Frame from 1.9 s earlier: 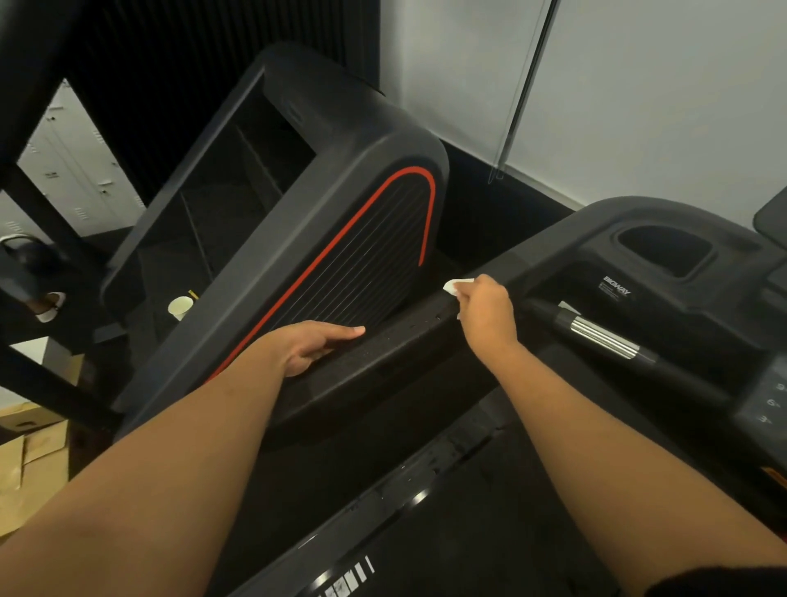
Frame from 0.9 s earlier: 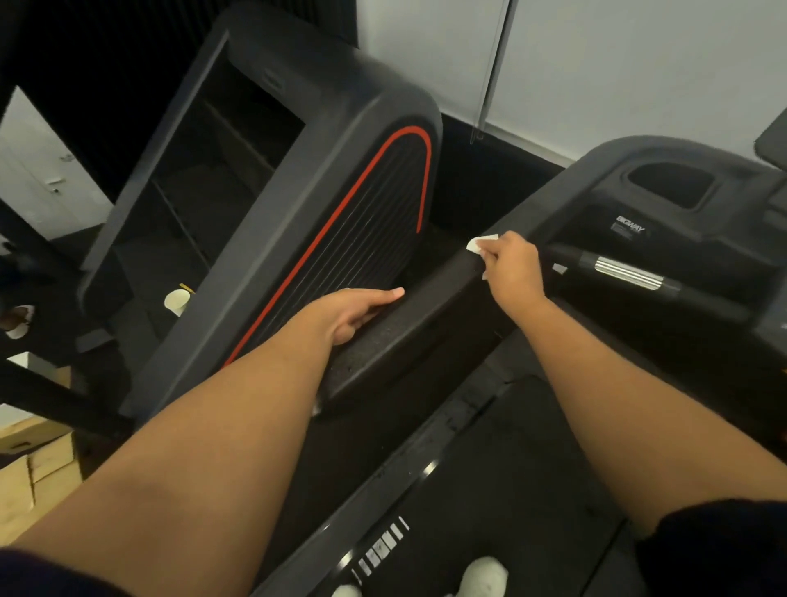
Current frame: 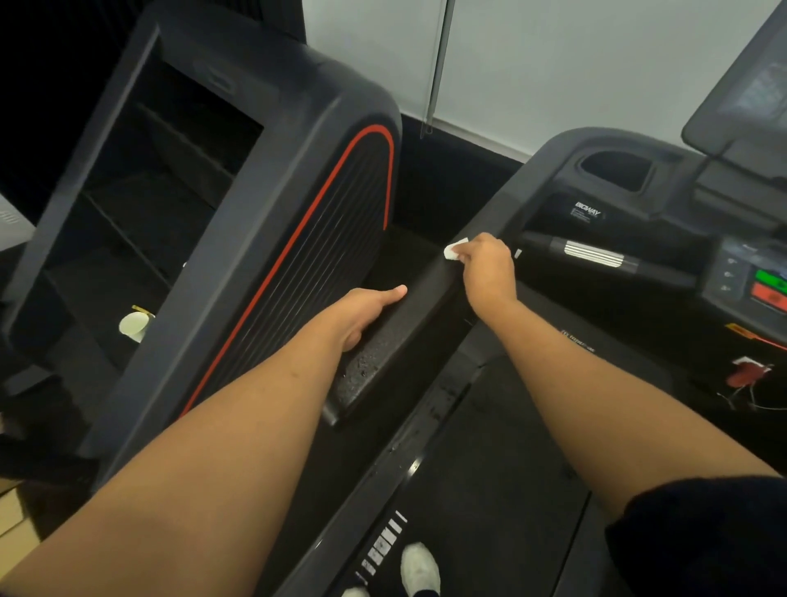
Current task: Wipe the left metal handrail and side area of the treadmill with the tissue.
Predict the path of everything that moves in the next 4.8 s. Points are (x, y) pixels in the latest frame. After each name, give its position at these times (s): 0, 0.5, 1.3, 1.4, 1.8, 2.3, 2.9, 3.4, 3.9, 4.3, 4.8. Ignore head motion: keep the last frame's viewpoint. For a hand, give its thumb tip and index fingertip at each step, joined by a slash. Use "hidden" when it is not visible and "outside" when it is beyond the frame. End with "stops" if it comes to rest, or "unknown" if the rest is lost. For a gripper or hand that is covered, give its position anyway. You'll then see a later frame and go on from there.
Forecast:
small white tissue: (454, 250) (463, 235) (468, 231) (466, 233) (448, 254) (429, 271) (431, 270) (413, 289) (403, 299) (396, 306) (393, 312)
left hand: (409, 290)/(394, 310) (422, 281)/(422, 272) (417, 282)/(420, 273) (416, 281)/(420, 273) (389, 280)/(406, 297) (373, 278)/(402, 303) (371, 280)/(400, 302) (368, 285)/(398, 303) (364, 291)/(393, 306) (357, 298)/(389, 312) (349, 306)/(383, 318)
right hand: (468, 256)/(466, 251) (475, 243)/(478, 233) (480, 243)/(479, 228) (485, 244)/(478, 229) (461, 265)/(459, 253) (442, 286)/(441, 269) (442, 283)/(448, 263) (425, 306)/(418, 288) (412, 313)/(411, 292) (402, 318)/(406, 298) (404, 324)/(404, 305)

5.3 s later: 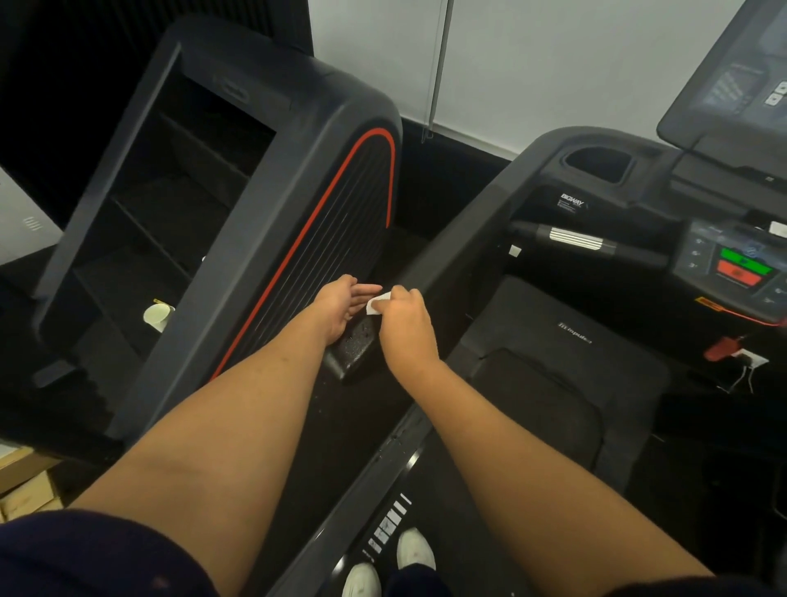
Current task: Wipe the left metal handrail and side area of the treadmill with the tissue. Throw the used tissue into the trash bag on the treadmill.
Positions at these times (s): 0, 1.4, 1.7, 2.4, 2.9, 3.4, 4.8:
small white tissue: (375, 304) (343, 336) (349, 323) (402, 266) (448, 233) (451, 252) outside
left hand: (354, 282)/(383, 291) (349, 289)/(377, 294) (347, 293)/(374, 299) (393, 274)/(390, 288) (400, 270)/(394, 282) (420, 268)/(413, 250) outside
right hand: (384, 315)/(383, 301) (345, 365)/(337, 337) (358, 343)/(352, 327) (407, 278)/(400, 267) (452, 235)/(447, 235) (453, 263)/(446, 248) outside

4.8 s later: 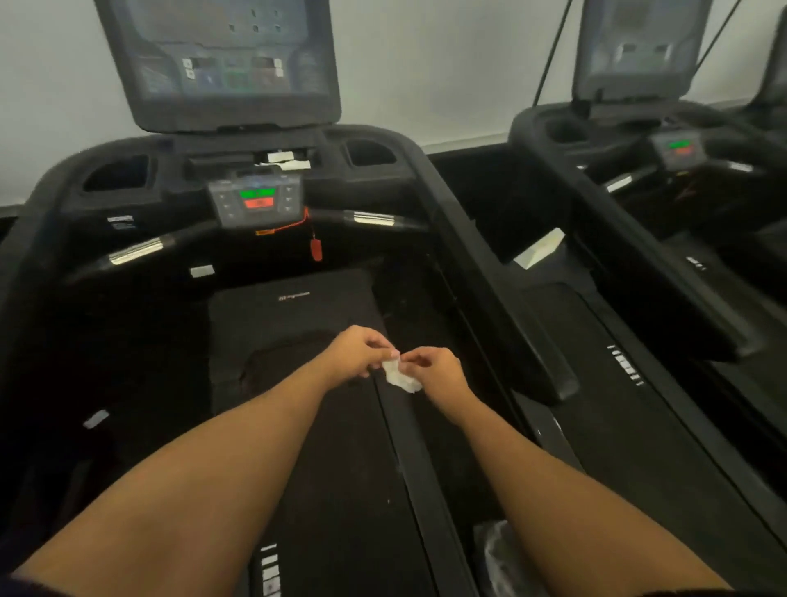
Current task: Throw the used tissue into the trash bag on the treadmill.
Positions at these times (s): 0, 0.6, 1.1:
small white tissue: (401, 374) (568, 551) (591, 573)
left hand: (396, 355)/(396, 356) (514, 444)/(518, 446) (512, 473)/(517, 476)
right hand: (401, 368)/(397, 363) (589, 544)/(574, 548) (635, 582)/(631, 571)

